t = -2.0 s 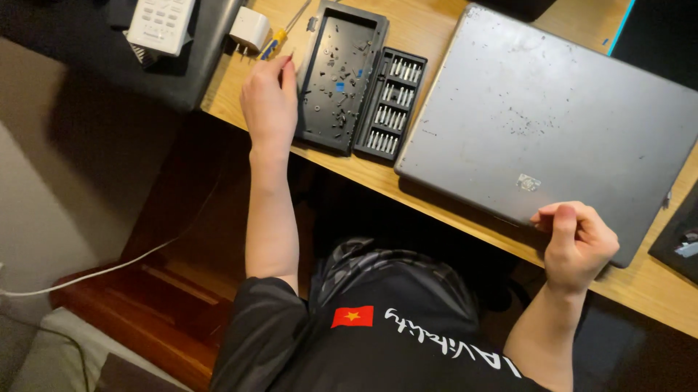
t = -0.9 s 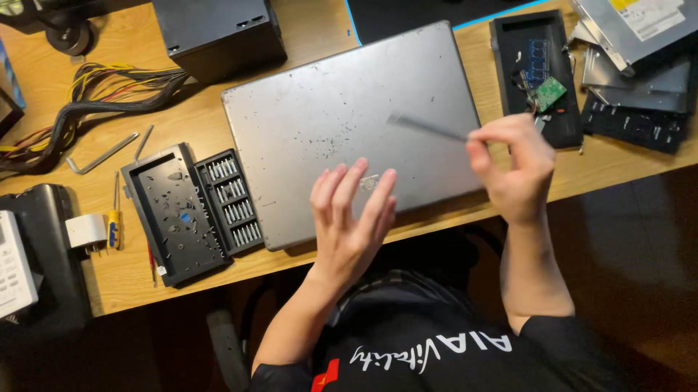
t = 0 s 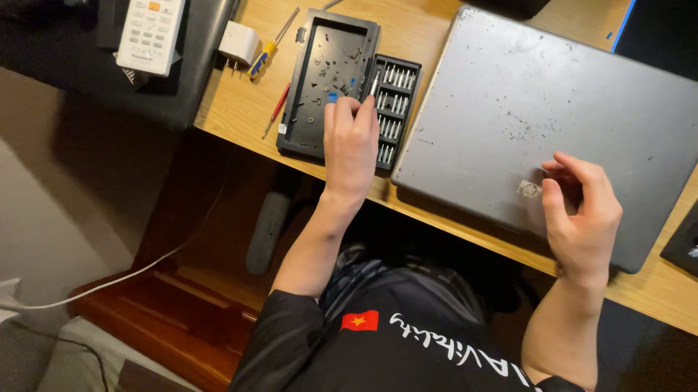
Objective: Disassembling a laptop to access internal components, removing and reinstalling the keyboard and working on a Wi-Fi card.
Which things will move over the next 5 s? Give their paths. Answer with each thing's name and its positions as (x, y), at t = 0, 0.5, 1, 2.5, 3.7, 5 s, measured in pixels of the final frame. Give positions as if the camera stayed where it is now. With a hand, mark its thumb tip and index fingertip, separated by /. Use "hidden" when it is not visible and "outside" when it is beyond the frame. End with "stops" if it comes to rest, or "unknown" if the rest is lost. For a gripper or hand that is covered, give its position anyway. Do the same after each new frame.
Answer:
HP laptop with silver lid and black underside: (545, 142) (545, 142) (553, 140) (532, 149) (552, 151) (552, 151)
gray precision screwdriver: (372, 91) (380, 105) stops
white antenna wire: hidden hidden hidden (546, 205) (549, 203) (562, 192)
left hand: (374, 111)/(373, 97) (482, 181)/(497, 142) (528, 205)/(575, 182) (488, 228)/(484, 218) (544, 196)/(553, 182) (547, 203)/(563, 190)
right hand: (550, 179)/(559, 162) (662, 209)/(685, 197) outside (650, 208)/(684, 184) (545, 215)/(569, 208) (572, 198)/(575, 192)

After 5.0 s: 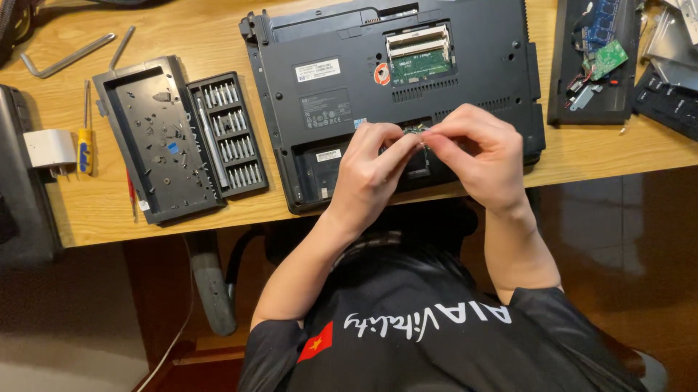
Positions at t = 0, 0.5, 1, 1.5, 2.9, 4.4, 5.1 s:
green Wi-Fi card: (607, 59) (607, 59) (607, 59) (593, 61) (468, 86) (420, 117) (428, 120)
left hand: (415, 154)/(418, 137) (416, 152)/(415, 139) (424, 159)/(424, 143) (426, 160)/(424, 146) (396, 153)/(393, 142) (392, 135)/(390, 119) (397, 138)/(394, 127)
right hand: (436, 134)/(434, 128) (449, 131)/(449, 124) (644, 66)/(643, 56) (601, 73)/(605, 57) (472, 89)/(491, 55) (418, 124)/(420, 99) (423, 124)/(419, 105)

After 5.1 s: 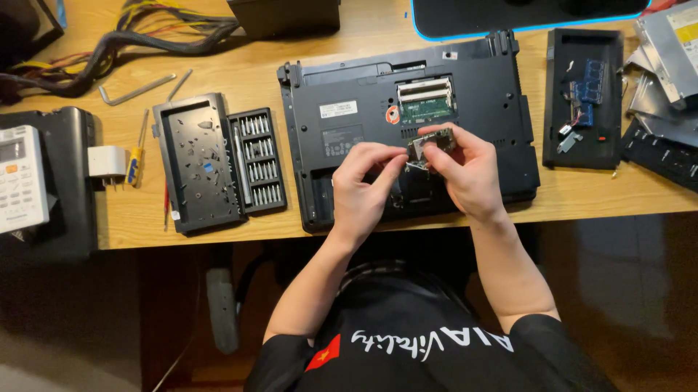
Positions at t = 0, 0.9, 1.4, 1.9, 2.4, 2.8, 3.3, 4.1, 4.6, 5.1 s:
green Wi-Fi card: (431, 146) (431, 142) (429, 143) (428, 147) (428, 148) (426, 146) (421, 149) (406, 152) (387, 144) (390, 147)
left hand: (403, 159)/(400, 149) (403, 158)/(403, 147) (404, 158)/(402, 149) (401, 157)/(401, 149) (401, 157)/(401, 149) (400, 155)/(399, 147) (399, 156)/(398, 147) (401, 163)/(398, 151) (390, 159)/(386, 149) (392, 164)/(388, 154)
right hand: (427, 149)/(423, 133) (432, 142)/(421, 135) (431, 144)/(420, 142) (429, 148)/(421, 146) (427, 149)/(421, 146) (427, 149)/(420, 146) (420, 151)/(416, 144) (450, 164)/(450, 129) (441, 174)/(441, 157) (409, 175)/(409, 153)

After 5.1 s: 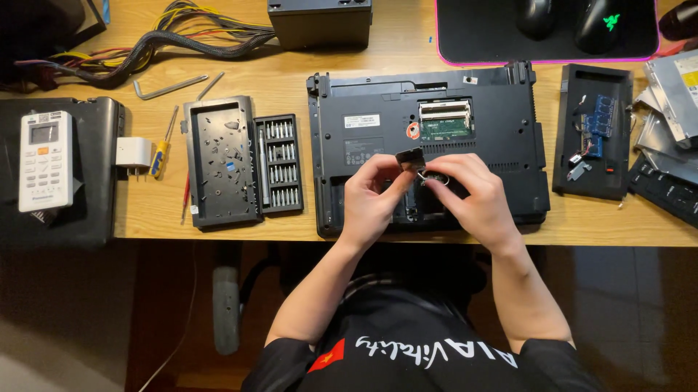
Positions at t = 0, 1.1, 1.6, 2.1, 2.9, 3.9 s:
green Wi-Fi card: (411, 160) (394, 157) (386, 150) (387, 150) (396, 155) (400, 162)
white antenna wire: (438, 180) (434, 186) (432, 168) (428, 171) (418, 160) (421, 158)
left hand: (412, 176)/(408, 166) (413, 172)/(413, 157) (399, 160)/(407, 152) (399, 160)/(408, 152) (411, 167)/(415, 159) (416, 175)/(416, 171)
right hand: (427, 187)/(429, 166) (437, 178)/(442, 119) (439, 163)/(456, 111) (428, 162)/(427, 155) (424, 161)/(425, 159) (426, 162)/(427, 161)

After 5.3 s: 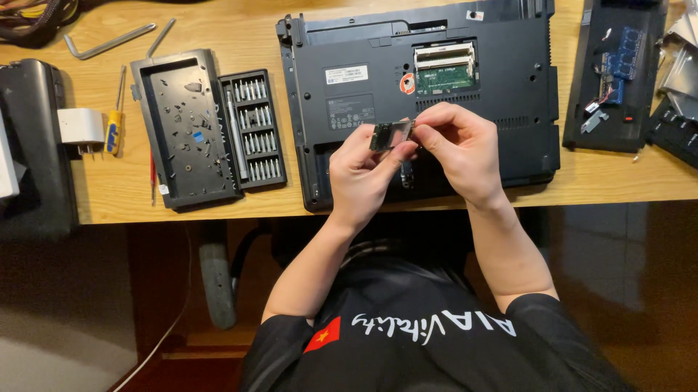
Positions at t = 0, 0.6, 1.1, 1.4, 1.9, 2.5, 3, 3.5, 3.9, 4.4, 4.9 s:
green Wi-Fi card: (390, 135) (392, 141) (393, 136) (380, 142) (404, 142) (452, 157) (439, 166) (436, 156) (431, 156) stops
white antenna wire: hidden hidden hidden hidden (424, 119) (432, 137) (420, 146) (440, 131) (440, 129) (439, 129) (434, 131)
left hand: (408, 146)/(406, 131) (409, 149)/(405, 134) (408, 144)/(407, 127) (405, 144)/(401, 130) (420, 150)/(413, 121) (402, 162)/(411, 115) (421, 152)/(430, 134) (413, 145)/(413, 135) (407, 158)/(409, 145) stops
right hand: (418, 129)/(417, 127) (416, 134)/(413, 131) (418, 134)/(415, 131) (417, 138)/(415, 128) (437, 136)/(425, 122) (458, 146)/(441, 132) (442, 182)/(430, 147) (442, 158)/(440, 139) (440, 152)/(441, 137) (441, 153)/(442, 140) (435, 156)/(437, 143)

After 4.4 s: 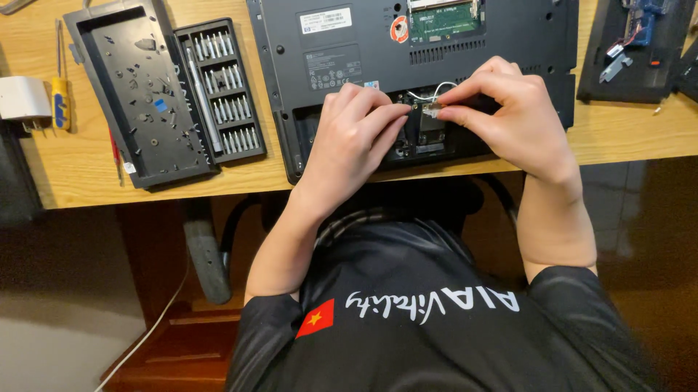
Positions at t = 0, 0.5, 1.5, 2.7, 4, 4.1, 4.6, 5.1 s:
white antenna wire: (443, 85) (436, 88) (431, 81) (428, 90) (424, 85) (422, 85) (428, 85) hidden
left hand: (400, 124)/(405, 108) (407, 125)/(410, 110) (398, 129)/(415, 105) (400, 133)/(413, 102) (405, 138)/(414, 105) (404, 138)/(413, 103) (408, 130)/(414, 96) (411, 118)/(415, 83)
right hand: (443, 115)/(446, 99) (436, 118)/(439, 102) (430, 125)/(435, 108) (450, 112)/(453, 92) (447, 105)/(445, 92) (447, 105)/(443, 91) (458, 96)/(454, 83) (444, 111)/(432, 95)

